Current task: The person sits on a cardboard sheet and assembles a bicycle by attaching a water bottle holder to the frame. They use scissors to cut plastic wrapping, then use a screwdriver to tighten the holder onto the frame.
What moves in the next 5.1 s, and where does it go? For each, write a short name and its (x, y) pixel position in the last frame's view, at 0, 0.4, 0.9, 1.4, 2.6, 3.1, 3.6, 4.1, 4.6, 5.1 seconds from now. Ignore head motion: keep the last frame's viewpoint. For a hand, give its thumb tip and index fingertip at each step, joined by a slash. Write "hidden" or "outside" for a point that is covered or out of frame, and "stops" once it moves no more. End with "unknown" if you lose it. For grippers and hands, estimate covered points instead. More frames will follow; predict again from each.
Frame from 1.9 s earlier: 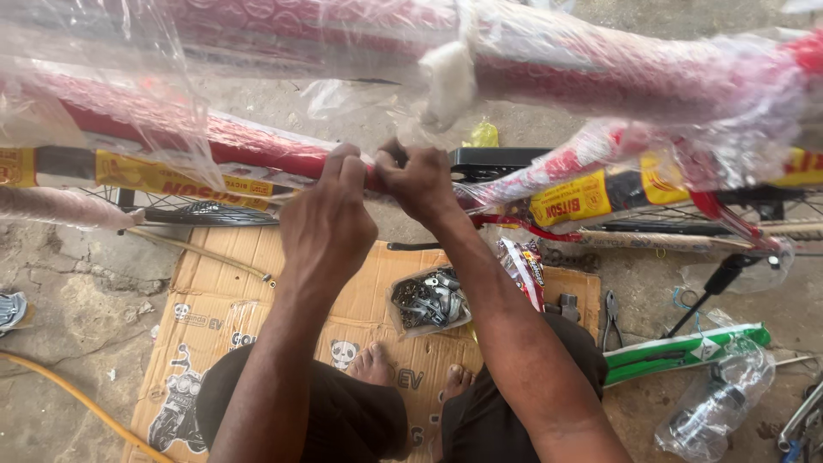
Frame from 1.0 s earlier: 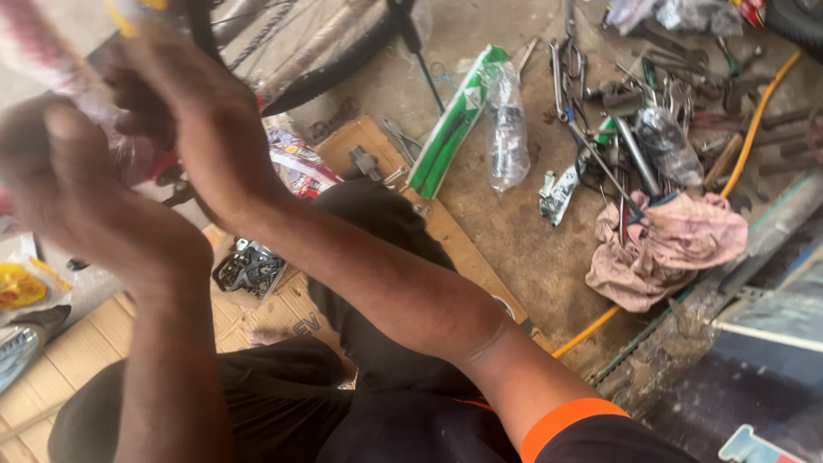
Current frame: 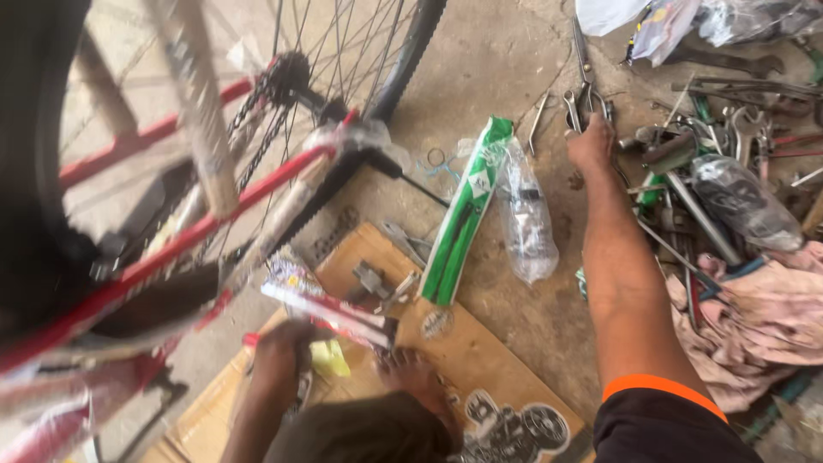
large metal scissors with black handles: (586, 87) (585, 80) (559, 160) (410, 329) outside outside outside outside outside outside
left hand: (301, 323)/(310, 336) (251, 353)/(265, 368) (281, 317)/(289, 333) outside/(215, 427) outside outside outside outside outside outside
right hand: (564, 128)/(584, 111) (562, 117)/(575, 110) (536, 175)/(546, 177) (456, 347)/(454, 324) outside outside outside outside outside outside

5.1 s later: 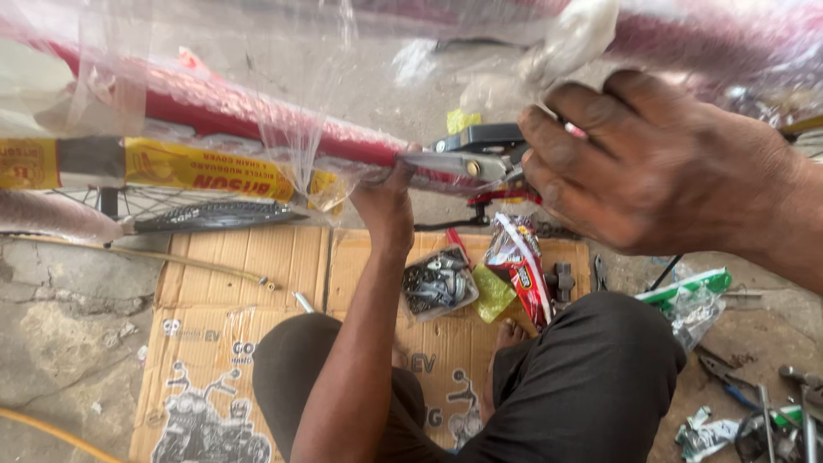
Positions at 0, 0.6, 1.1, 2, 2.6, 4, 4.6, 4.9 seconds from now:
large metal scissors with black handles: (481, 167) (494, 170) (460, 189) (483, 218) (480, 194) (539, 262) (559, 250) (569, 243)
left hand: (411, 154)/(400, 148) (414, 152)/(403, 149) (413, 151)/(400, 149) (417, 153)/(398, 150) (413, 152)/(396, 151) (392, 192)/(421, 201) (372, 199)/(418, 188) (293, 221)/(331, 207)
right hand: (541, 182)/(544, 151) (551, 164)/(532, 182) (560, 225)/(499, 185) (568, 271)/(530, 207) (554, 240)/(506, 179) (545, 239)/(534, 233) (407, 238)/(405, 231) (338, 246)/(346, 238)

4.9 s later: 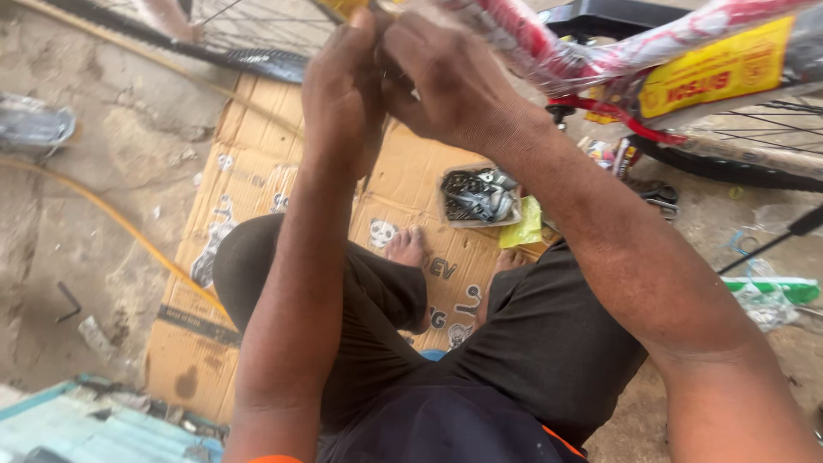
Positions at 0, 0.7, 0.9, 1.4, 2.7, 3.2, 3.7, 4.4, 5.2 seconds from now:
left hand: (352, 20)/(397, 24) (326, 63)/(341, 80) (310, 53)/(319, 75) (441, 69)/(432, 61) (464, 35)/(439, 37) (493, 21)/(485, 22) (490, 23)/(484, 33) (494, 28)/(488, 25) (494, 35)/(486, 26)
right hand: (393, 79)/(403, 68) (368, 88)/(370, 78) (355, 106)/(348, 105) (367, 162)/(363, 160) outside outside outside outside outside

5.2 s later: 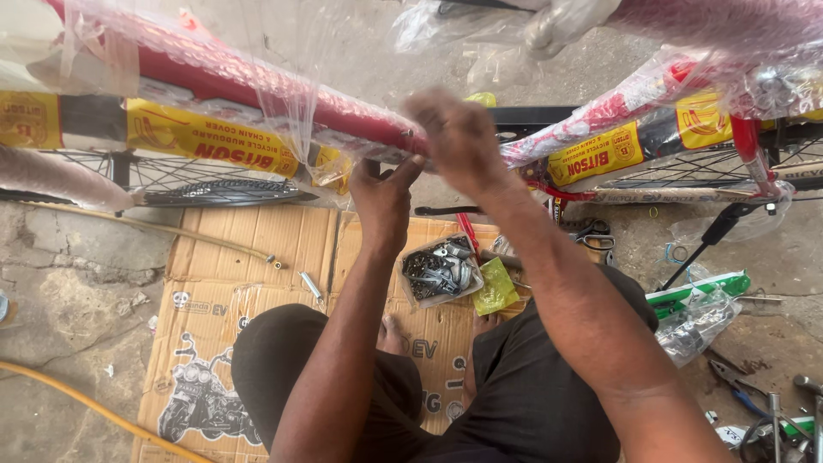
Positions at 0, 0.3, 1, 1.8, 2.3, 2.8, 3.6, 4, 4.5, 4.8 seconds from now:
left hand: (415, 158)/(406, 151) (411, 164)/(397, 152) (410, 178)/(412, 172) (413, 175)/(415, 170) (415, 175)/(397, 165) (427, 169)/(402, 155) (430, 167)/(411, 149) stops
right hand: (414, 105)/(414, 110) (413, 121)/(440, 140) (407, 132)/(409, 134) (407, 129)/(411, 132) (459, 140)/(453, 132) (455, 138)/(449, 137) (437, 145)/(446, 146) (430, 134)/(452, 151) (443, 134)/(436, 112) (434, 135)/(428, 111)

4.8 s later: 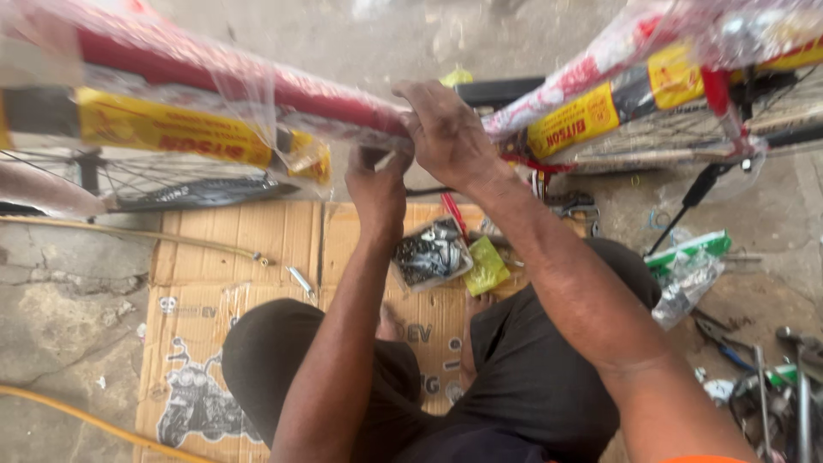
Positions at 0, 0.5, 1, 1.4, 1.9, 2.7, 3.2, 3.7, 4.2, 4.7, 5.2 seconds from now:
black water bottle holder: hidden hidden hidden hidden hidden (428, 215) (443, 225) (441, 217) (425, 151) (447, 197) (465, 213)
left hand: (407, 147)/(391, 134) (406, 148)/(391, 135) (407, 151)/(393, 141) (373, 166)/(370, 166) (424, 269)/(419, 260) (430, 212)/(436, 206) (427, 189)/(430, 176) (415, 176)/(425, 160) (409, 168)/(415, 127) (444, 205)/(460, 182) (459, 211)/(471, 211)
right hand: (409, 113)/(401, 89) (405, 111)/(409, 98) (408, 111)/(410, 100) (412, 116)/(411, 112) (409, 120)/(430, 125) (408, 123)/(426, 122) (422, 118)/(418, 114) (437, 161)/(428, 169) (471, 115)/(469, 118) (491, 137)/(485, 123) (467, 177)/(461, 162)

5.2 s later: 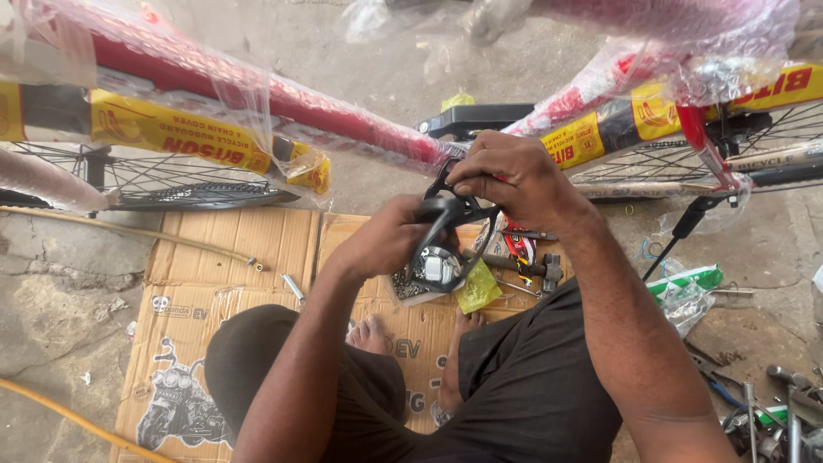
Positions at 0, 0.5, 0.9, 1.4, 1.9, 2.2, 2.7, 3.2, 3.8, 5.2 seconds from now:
black water bottle holder: (453, 229) (451, 231) (448, 228) (439, 226) (443, 233) (442, 236) (418, 203) (376, 139) (366, 133) (374, 125)
left hand: (448, 227)/(459, 228) (448, 235)/(462, 224) (440, 232)/(458, 221) (436, 235)/(455, 223) (434, 233)/(447, 234) (432, 235)/(440, 228) (388, 183)/(408, 181) (308, 144)/(328, 122) (340, 145)/(322, 142) (345, 106)/(326, 144)
right hand: (455, 194)/(450, 180) (453, 184)/(449, 172) (448, 177)/(451, 167) (449, 168)/(456, 145) (455, 189)/(446, 157) (446, 202)/(436, 181) (429, 163)/(424, 155) (392, 127)/(390, 127) (383, 128)/(382, 116) (380, 134)/(387, 125)

